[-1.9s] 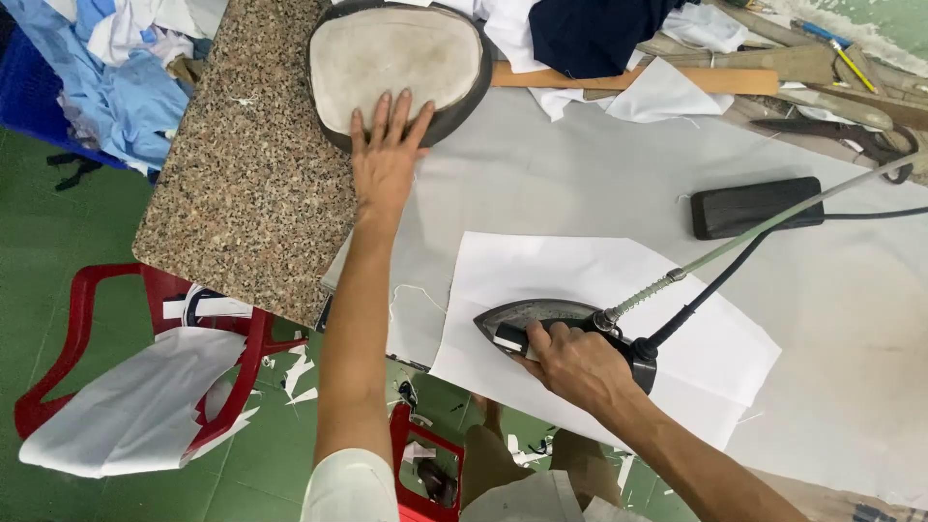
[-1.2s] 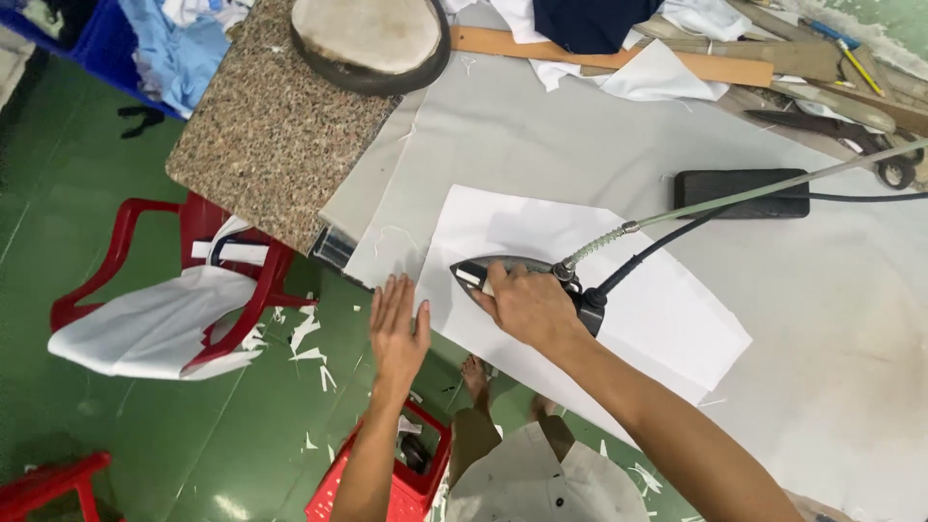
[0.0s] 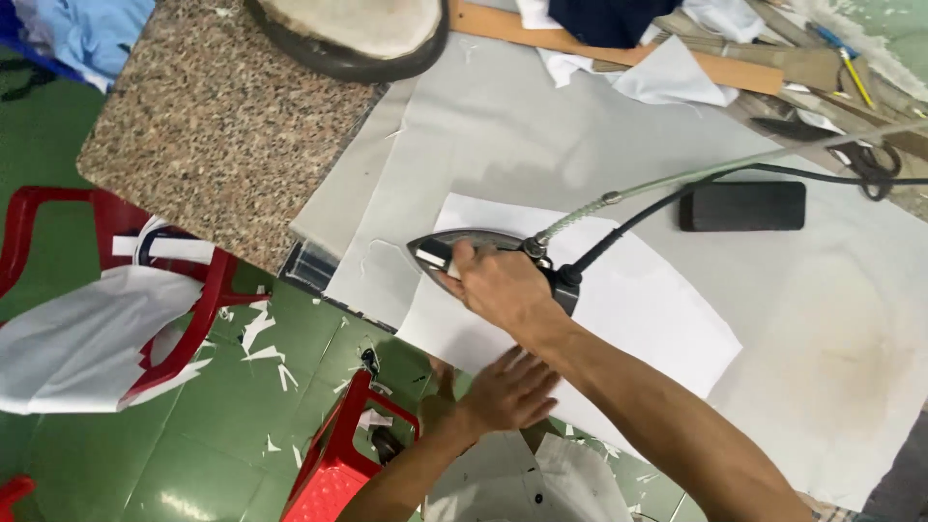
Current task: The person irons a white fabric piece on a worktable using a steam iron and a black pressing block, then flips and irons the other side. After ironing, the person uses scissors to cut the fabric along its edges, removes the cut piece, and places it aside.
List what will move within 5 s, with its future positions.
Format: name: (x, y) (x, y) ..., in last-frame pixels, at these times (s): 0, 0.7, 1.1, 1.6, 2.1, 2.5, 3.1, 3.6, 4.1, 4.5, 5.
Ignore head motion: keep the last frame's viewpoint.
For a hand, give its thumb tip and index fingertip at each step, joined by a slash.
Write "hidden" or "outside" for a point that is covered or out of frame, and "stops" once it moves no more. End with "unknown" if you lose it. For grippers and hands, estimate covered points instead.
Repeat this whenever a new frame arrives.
steam iron: (493, 270) (502, 261) (502, 269) (480, 259) (455, 245) (442, 235) (540, 138) (635, 355) (578, 350) (654, 370) (678, 366)
black pressing block: (742, 206) (725, 226) (683, 303) (556, 335) (550, 329) (550, 329) (504, 246) (520, 210) (467, 246) (536, 296) (557, 299)
left hand: (557, 407)/(562, 373) (717, 267)/(731, 221) (695, 331)/(706, 282) (580, 351)/(586, 351) (583, 346)/(575, 338) (586, 348)/(579, 334) (526, 271)/(540, 230) (538, 237)/(548, 194) (476, 274)/(500, 236) (531, 326)/(570, 308) (553, 328)/(593, 312)
right hand: (436, 278)/(472, 250) (455, 278)/(468, 257) (445, 279)/(468, 255) (425, 273)/(449, 244) (401, 257)/(422, 230) (387, 248)/(408, 222) (485, 155)/(505, 120) (586, 337)/(622, 325) (537, 321)/(563, 326) (628, 333)/(646, 344) (660, 325)/(677, 337)

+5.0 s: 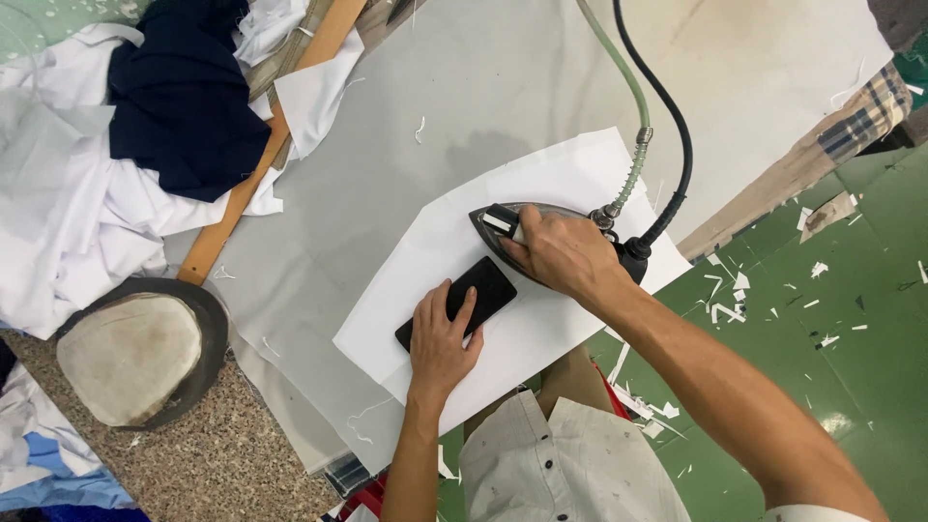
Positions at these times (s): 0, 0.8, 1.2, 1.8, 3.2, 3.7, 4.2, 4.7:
steam iron: (557, 246) (602, 215) (620, 191) (652, 149) (523, 209) (719, 121) (735, 88) (638, 272)
black pressing block: (455, 306) (450, 245) (451, 246) (433, 254) (302, 359) (302, 359) (302, 359) (310, 354)
left hand: (479, 322)/(475, 289) (476, 253)/(454, 219) (480, 252)/(455, 219) (465, 257)/(437, 226) (409, 307)/(368, 295) (410, 312)/(372, 297) (441, 297)/(395, 285) (341, 351)/(298, 324)
right hand: (508, 247)/(533, 229) (562, 196)/(588, 190) (582, 170)/(606, 164) (604, 152)/(628, 136) (469, 219)/(498, 203) (666, 110)/(693, 98) (699, 72)/(713, 48) (595, 291)/(594, 253)

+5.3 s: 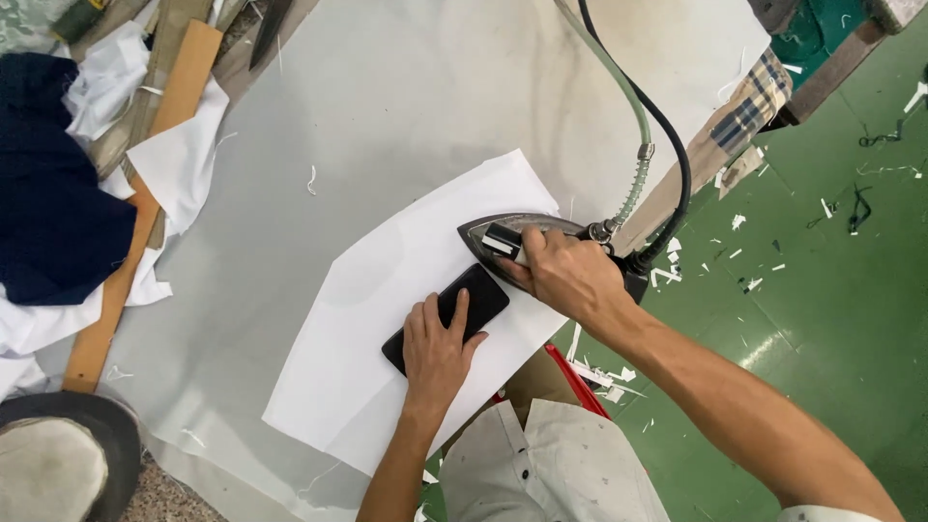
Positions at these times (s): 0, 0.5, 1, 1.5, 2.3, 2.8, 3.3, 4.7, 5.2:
steam iron: (548, 258) (536, 224) (540, 217) (544, 193) (539, 45) (547, 44) outside outside outside
black pressing block: (445, 319) (446, 317) (450, 318) (456, 308) (527, 230) (444, 317) (286, 514) (269, 521) (269, 521)
white fabric piece: (418, 312) (418, 312) (418, 312) (418, 312) (418, 312) (418, 312) (418, 312) (193, 338) (318, 242)
left hand: (484, 330)/(465, 289) (484, 328)/(463, 291) (481, 330)/(470, 293) (483, 319)/(475, 281) (564, 236)/(551, 199) (477, 322)/(458, 287) (307, 498)/(258, 508) unknown
right hand: (510, 265)/(534, 239) (492, 222)/(525, 202) (505, 206)/(536, 196) (513, 184)/(540, 172) (559, 56)/outside (586, 92)/(582, 15) (579, 59)/outside unknown

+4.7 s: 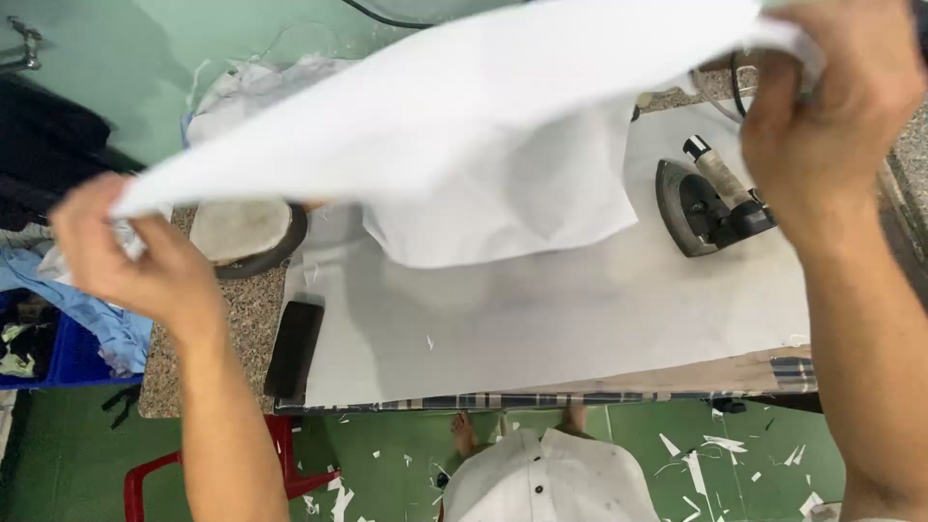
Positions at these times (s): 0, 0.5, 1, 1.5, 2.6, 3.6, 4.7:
steam iron: (710, 203) (710, 203) (710, 203) (710, 203) (703, 200) (691, 260) (412, 289)
white fabric piece: (478, 123) (477, 209) (489, 233) (490, 237) (485, 216) stops
left hand: (134, 189)/(137, 182) (364, 335)/(373, 316) (371, 360)/(377, 341) (394, 261)/(382, 250) (542, 280)/(515, 250) (529, 286)/(513, 260) (303, 334)/(267, 324)

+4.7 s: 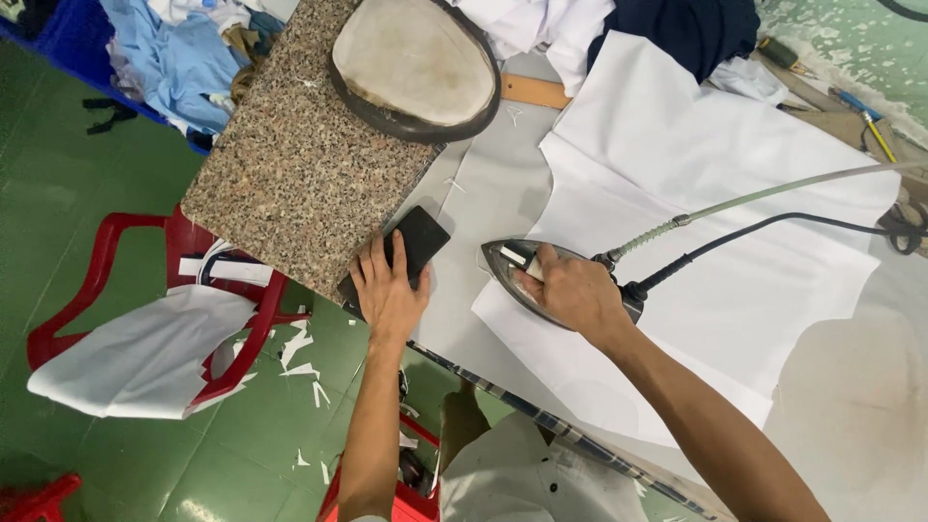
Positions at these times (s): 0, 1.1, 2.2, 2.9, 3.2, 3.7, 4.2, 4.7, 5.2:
steam iron: (558, 283) (541, 294) (485, 263) (672, 341) (695, 367) (751, 408) (751, 409) (756, 429) (746, 431)
black pressing block: (394, 258) (640, 339) (657, 320) (558, 282) (607, 317) (698, 348) stops
left hand: (424, 265)/(396, 232) (672, 361)/(656, 361) (602, 324)/(605, 312) (569, 295)/(572, 266) (599, 339)/(627, 317) (679, 375)/(714, 361) (686, 379)/(719, 363) (678, 374)/(717, 363) (680, 374)/(719, 363)
right hand: (520, 279)/(548, 267) (508, 324)/(522, 297) (448, 297)/(462, 271) (666, 337)/(680, 320) (708, 349)/(726, 356) (807, 386)/(809, 403) (808, 386)/(812, 402) (821, 406)/(829, 431) (820, 413)/(816, 436)

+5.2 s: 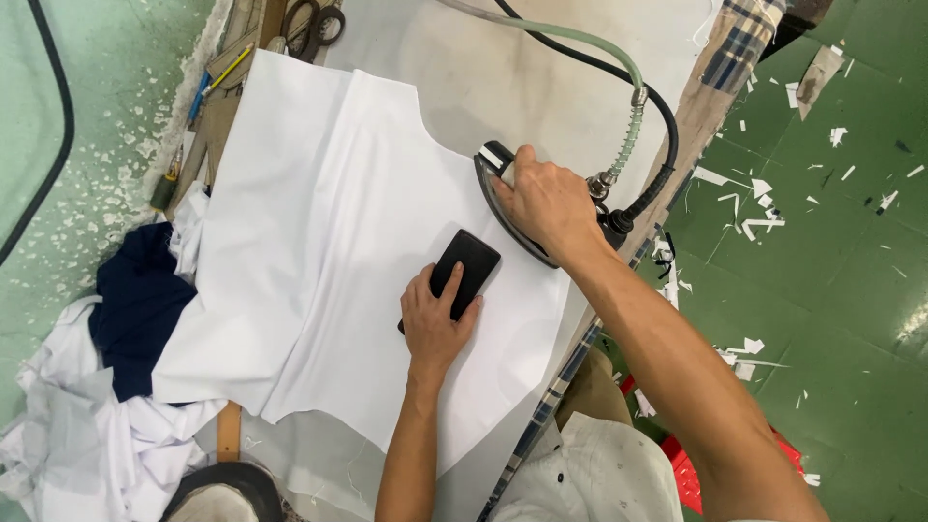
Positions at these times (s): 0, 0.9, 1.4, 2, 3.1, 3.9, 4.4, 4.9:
steam iron: (547, 207) (558, 128) (533, 14) (535, 26) (423, 480) (541, 262) (605, 144) (569, 30)
black pressing block: (451, 284) (466, 234) (500, 170) (491, 190) outside (475, 365) (541, 280) (595, 174)
left hand: (479, 297)/(462, 264) (495, 239)/(469, 210) (521, 153)/(481, 151) (519, 181)/(479, 171) outside (507, 363)/(454, 339) (575, 295)/(524, 248) (627, 191)/(578, 142)
right hand: (494, 188)/(524, 183) (502, 128)/(528, 113) (526, 32)/outside (517, 18)/outside outside/(421, 494) (575, 302)/(545, 290) (639, 187)/(608, 168) (580, 28)/(539, 0)

